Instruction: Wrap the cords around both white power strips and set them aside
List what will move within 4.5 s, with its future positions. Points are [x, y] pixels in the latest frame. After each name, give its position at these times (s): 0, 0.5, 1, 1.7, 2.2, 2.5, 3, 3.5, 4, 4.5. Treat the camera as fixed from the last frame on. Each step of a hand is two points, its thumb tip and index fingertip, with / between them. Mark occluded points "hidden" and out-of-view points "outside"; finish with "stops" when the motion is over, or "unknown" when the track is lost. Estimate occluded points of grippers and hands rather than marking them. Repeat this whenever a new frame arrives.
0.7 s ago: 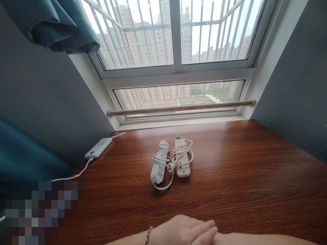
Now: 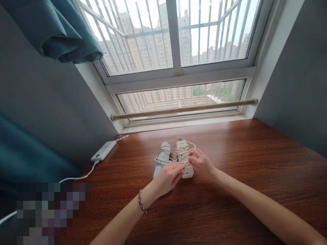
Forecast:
cream power strip with red switch: [184, 159] [186, 159] [196, 168] [193, 167] [192, 147] [190, 138] [177, 121] [186, 130] [175, 129] [184, 128]
white power strip with grey cord: [162, 160] [158, 162] [155, 164] [150, 164] stops
left hand: [183, 174]/[187, 168] [176, 169]/[175, 167] [160, 154]/[157, 157] unknown
right hand: [191, 161]/[189, 163] [211, 144]/[214, 146] [222, 144]/[223, 145] [197, 134]/[197, 137] [186, 117]/[188, 120] [193, 110]/[194, 113] [198, 122]/[194, 122] [187, 127]/[187, 125] [200, 126]/[200, 127] [192, 126]/[189, 120]

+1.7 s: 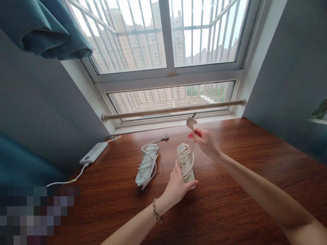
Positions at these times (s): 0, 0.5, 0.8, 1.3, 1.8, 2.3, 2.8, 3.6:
cream power strip with red switch: [186, 164] [185, 145] [183, 136] [171, 121] [179, 129] [169, 128] [177, 127] [174, 128]
right hand: [190, 133]/[190, 136] [179, 116]/[181, 119] [186, 110]/[187, 112] [191, 121]/[187, 122] [180, 126]/[181, 124] [193, 125]/[192, 126] [185, 125]/[182, 120] [193, 124]/[191, 126]

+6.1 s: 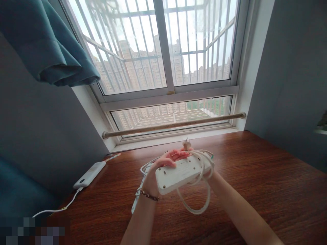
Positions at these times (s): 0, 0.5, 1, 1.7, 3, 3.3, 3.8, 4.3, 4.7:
cream power strip with red switch: [180, 174] [139, 156] [113, 154] [96, 154] hidden [174, 165] [190, 161] [176, 153] [167, 144]
left hand: [174, 163]/[174, 156] [135, 153]/[132, 148] [98, 159]/[97, 154] [79, 164]/[76, 164] unknown

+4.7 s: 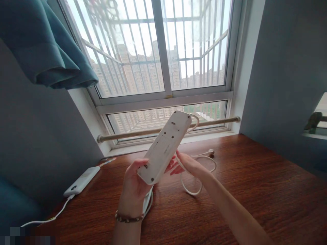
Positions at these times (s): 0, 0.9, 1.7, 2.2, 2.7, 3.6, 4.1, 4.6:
cream power strip with red switch: [165, 148] [170, 158] [160, 140] [169, 155] [180, 177] [168, 156] [181, 156] [185, 155]
left hand: [149, 159]/[161, 152] [161, 159]/[156, 148] [147, 147]/[148, 148] [162, 156]/[157, 148] [164, 158]/[165, 156] [160, 155]/[155, 151] [167, 149]/[165, 154] [166, 149]/[167, 157]
right hand: [177, 148]/[169, 158] [188, 160]/[185, 157] [168, 170]/[168, 168] [190, 166]/[188, 170] [184, 154]/[181, 156] [190, 166]/[182, 171] [182, 169]/[175, 171] unknown

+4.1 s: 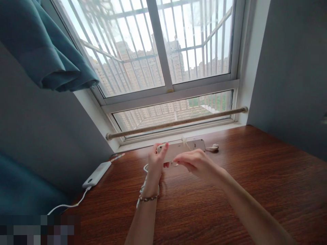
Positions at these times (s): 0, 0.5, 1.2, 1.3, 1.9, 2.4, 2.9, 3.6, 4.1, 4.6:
cream power strip with red switch: [181, 150] [187, 149] [177, 149] [178, 151] [189, 195] [169, 142] [152, 133] [159, 141] [196, 189] [183, 149]
left hand: [168, 144]/[167, 149] [167, 144]/[169, 151] [181, 153]/[175, 147] [181, 154]/[176, 147] [173, 164]/[172, 161] [159, 146]/[155, 146] [140, 145]/[143, 145] [148, 142]/[145, 149] [180, 164]/[179, 164] [168, 150]/[164, 154]

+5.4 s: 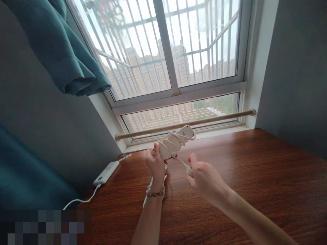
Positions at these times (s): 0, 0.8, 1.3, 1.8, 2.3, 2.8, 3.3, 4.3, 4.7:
cream power strip with red switch: [173, 143] [199, 153] [216, 152] [219, 158] [215, 154] [209, 157] [206, 150] [214, 173] [225, 171]
left hand: [157, 145]/[159, 153] [194, 156]/[188, 155] [201, 159]/[196, 157] [210, 170]/[201, 159] [212, 168]/[203, 151] [198, 176]/[206, 172] [186, 165]/[180, 154] [210, 195]/[219, 194] [226, 185]/[231, 178]
right hand: [191, 174]/[189, 165] [196, 164]/[200, 157] [225, 179]/[229, 176] [224, 167]/[237, 165] [223, 152]/[228, 149] [224, 170]/[227, 161] [197, 194]/[190, 180] [228, 181]/[220, 183] [235, 185]/[229, 178]

